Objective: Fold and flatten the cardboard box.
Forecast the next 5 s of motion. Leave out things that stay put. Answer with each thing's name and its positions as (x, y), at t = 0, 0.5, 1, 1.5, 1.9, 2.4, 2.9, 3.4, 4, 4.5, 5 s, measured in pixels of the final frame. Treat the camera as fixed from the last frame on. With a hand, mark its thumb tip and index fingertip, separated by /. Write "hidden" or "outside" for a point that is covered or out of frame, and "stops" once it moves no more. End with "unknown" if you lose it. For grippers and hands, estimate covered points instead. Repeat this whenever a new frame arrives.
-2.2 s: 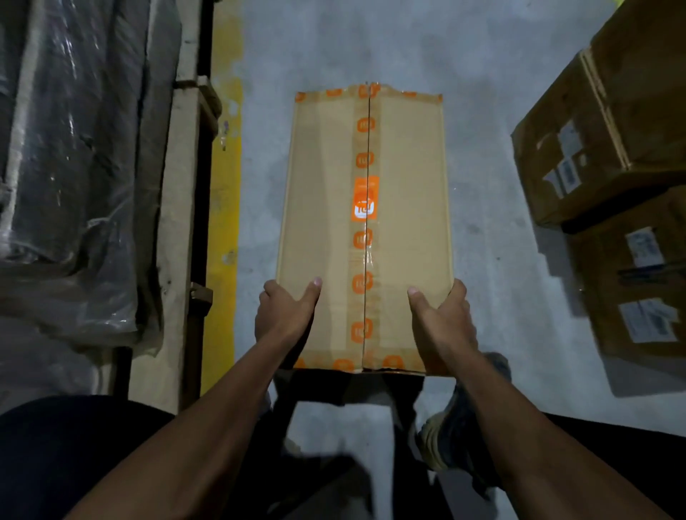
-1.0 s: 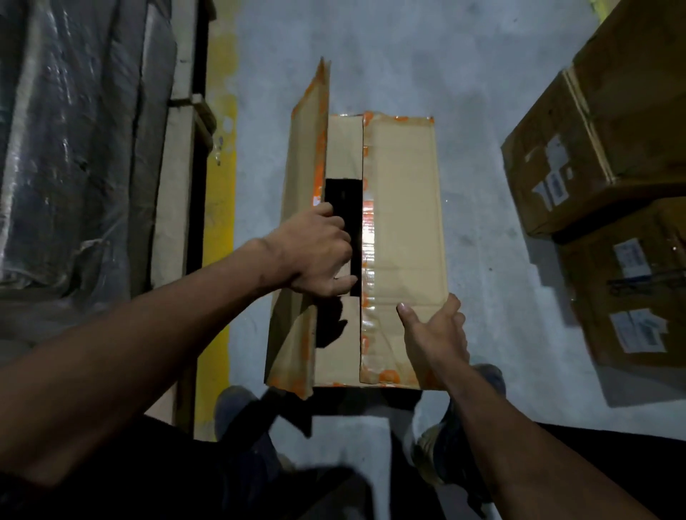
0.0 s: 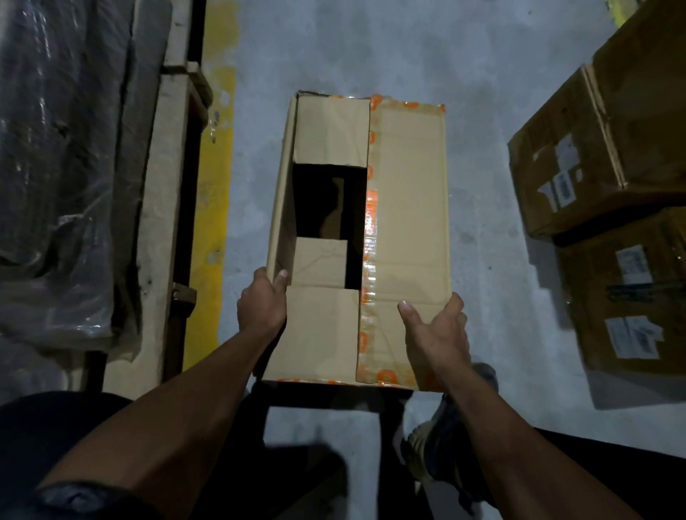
cardboard box with orange tape: (359, 241) (357, 241) (359, 243) (361, 242) (358, 243) (360, 242) (367, 240) (372, 266) (366, 278) (364, 251) (359, 248)
left hand: (280, 271)/(267, 277) (277, 270)/(265, 275) (277, 272)/(264, 277) (276, 271)/(261, 278) (274, 271)/(259, 278) (276, 271)/(261, 276) (297, 269)/(278, 245) (353, 278)/(320, 312) (349, 425)/(331, 394) (342, 388)/(331, 375) (337, 400)/(324, 381)
right hand: (403, 300)/(449, 294) (349, 259)/(358, 217) (488, 245)/(512, 187) (509, 250)/(550, 251) (464, 260)/(459, 285) (438, 255)/(456, 258) (453, 299)/(471, 287) (513, 343)/(497, 343) (462, 357)/(488, 337) (437, 281)/(480, 259) (436, 279)/(447, 266)

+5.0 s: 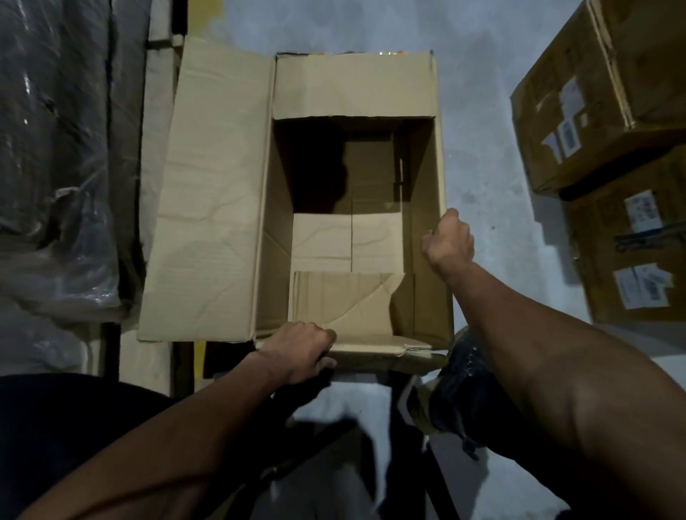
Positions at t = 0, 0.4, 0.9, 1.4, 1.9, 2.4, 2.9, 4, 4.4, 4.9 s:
cardboard box with orange tape: (352, 209) (350, 235) (355, 233) (346, 237) (350, 221) (348, 225) (349, 225) (345, 236) (350, 209) (358, 208)
left hand: (337, 356)/(325, 340) (337, 402)/(319, 371) (345, 159)/(348, 180) (348, 138)/(351, 143) (363, 87)/(345, 49) (349, 103)/(350, 91) (340, 120)/(333, 77) (259, 272)/(250, 264) (240, 248)/(239, 240) (213, 251)/(196, 250)
right hand: (432, 235)/(443, 223) (431, 257)/(445, 246) (431, 198)/(459, 188) (424, 229)/(438, 208) (422, 230)/(442, 207) (423, 228)/(440, 208) (424, 227)/(444, 209) (428, 275)/(435, 263) (458, 240)/(464, 228) (510, 242)/(517, 224)

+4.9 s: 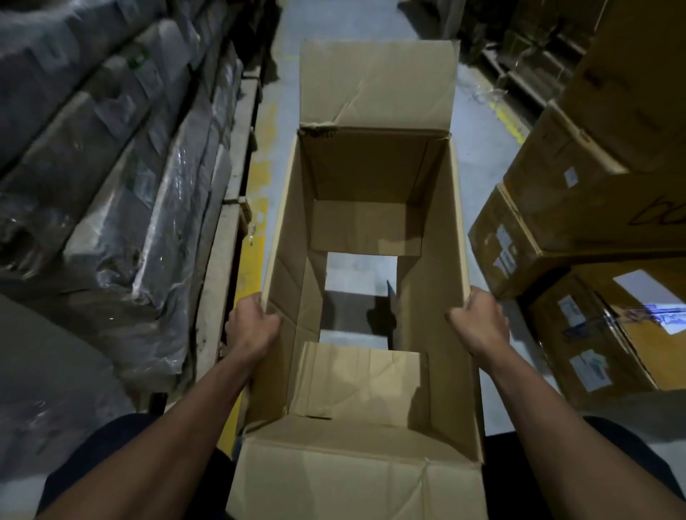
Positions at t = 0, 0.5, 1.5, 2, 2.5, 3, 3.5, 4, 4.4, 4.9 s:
cardboard box with orange tape: (367, 289) (391, 268) (399, 269) (395, 268) (365, 270) (363, 208) outside outside outside outside
left hand: (278, 315)/(272, 312) (289, 278)/(272, 253) (419, 389)/(388, 408) (382, 256)/(373, 219) (287, 247)/(259, 228) (287, 195)/(279, 179) outside outside outside outside
right hand: (455, 309)/(458, 300) (471, 297)/(474, 284) (481, 284)/(493, 271) (470, 287)/(476, 273) (439, 281)/(440, 266) (448, 230)/(457, 205) outside outside outside outside

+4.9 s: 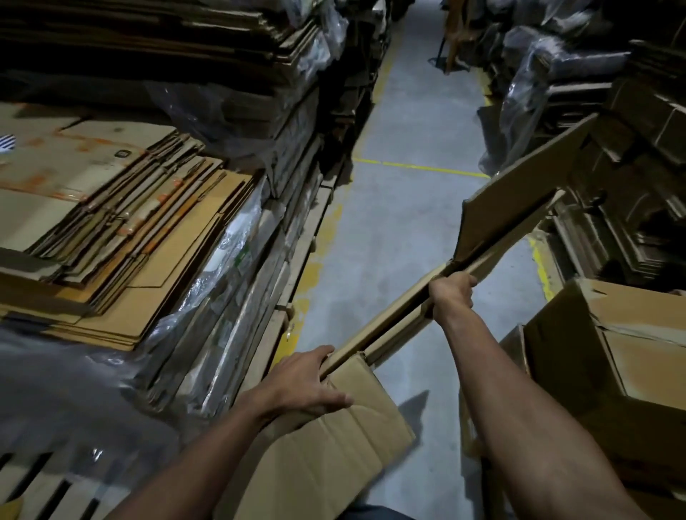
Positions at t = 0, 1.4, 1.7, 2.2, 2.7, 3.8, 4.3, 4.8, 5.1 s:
cardboard box with orange tape: (402, 316) (375, 330) (378, 326) (403, 328) (410, 324) (383, 376) (382, 379) (364, 287) (325, 229)
left hand: (352, 397)/(334, 343) (351, 300)/(344, 304) (349, 297)/(344, 298) (354, 289)/(351, 301) (343, 333)/(348, 342) (279, 411)/(281, 421) (278, 392)/(260, 410) (261, 304)/(249, 322) (204, 283)/(212, 306)
right hand: (437, 280)/(459, 284) (440, 413)/(479, 465) (445, 399)/(439, 397) (440, 380)/(443, 371) (441, 350)/(442, 340) (432, 410)/(439, 403) (435, 423)/(432, 427) (432, 375)/(429, 380) (403, 323)/(396, 324)

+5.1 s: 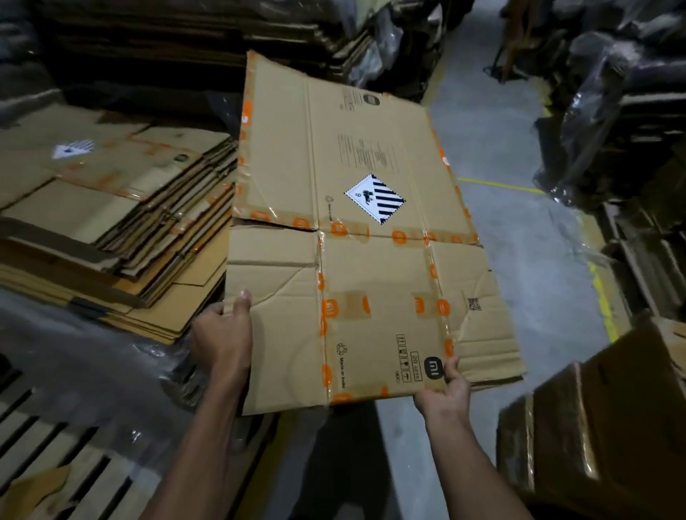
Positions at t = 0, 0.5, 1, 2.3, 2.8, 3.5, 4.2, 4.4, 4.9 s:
cardboard box with orange tape: (364, 241) (189, 203) (158, 243) (109, 136) (100, 132) (92, 132) (84, 132) (75, 133) (75, 133)
left hand: (241, 289)/(247, 312) (91, 328)/(110, 350) (91, 323)/(123, 330) (15, 175)/(9, 192) (160, 216)/(120, 201) (133, 210)/(101, 193) (131, 205)/(98, 191) (152, 194)/(133, 187) (254, 231)/(251, 228)
right hand: (441, 348)/(434, 347) (337, 262)/(325, 262) (294, 269)/(293, 275) (231, 152)/(221, 157) (175, 186)/(186, 178) (162, 180)/(154, 170) (165, 179)/(163, 168) (193, 184)/(200, 177) (308, 250)/(327, 248)

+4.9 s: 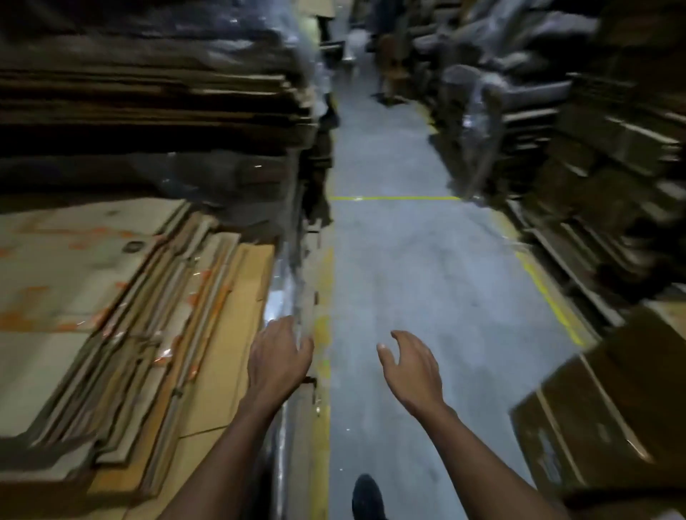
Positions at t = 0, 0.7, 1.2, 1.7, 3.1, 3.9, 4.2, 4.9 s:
brown cardboard box with torn pale seam: (645, 375) (645, 375) outside outside outside (530, 503) outside outside
left hand: (305, 337)/(294, 332) outside outside outside outside/(654, 349) (482, 440)/(432, 448) (434, 485)/(392, 508) outside
right hand: (382, 343)/(392, 331) outside outside outside outside (583, 488)/(634, 470) outside/(577, 498) outside

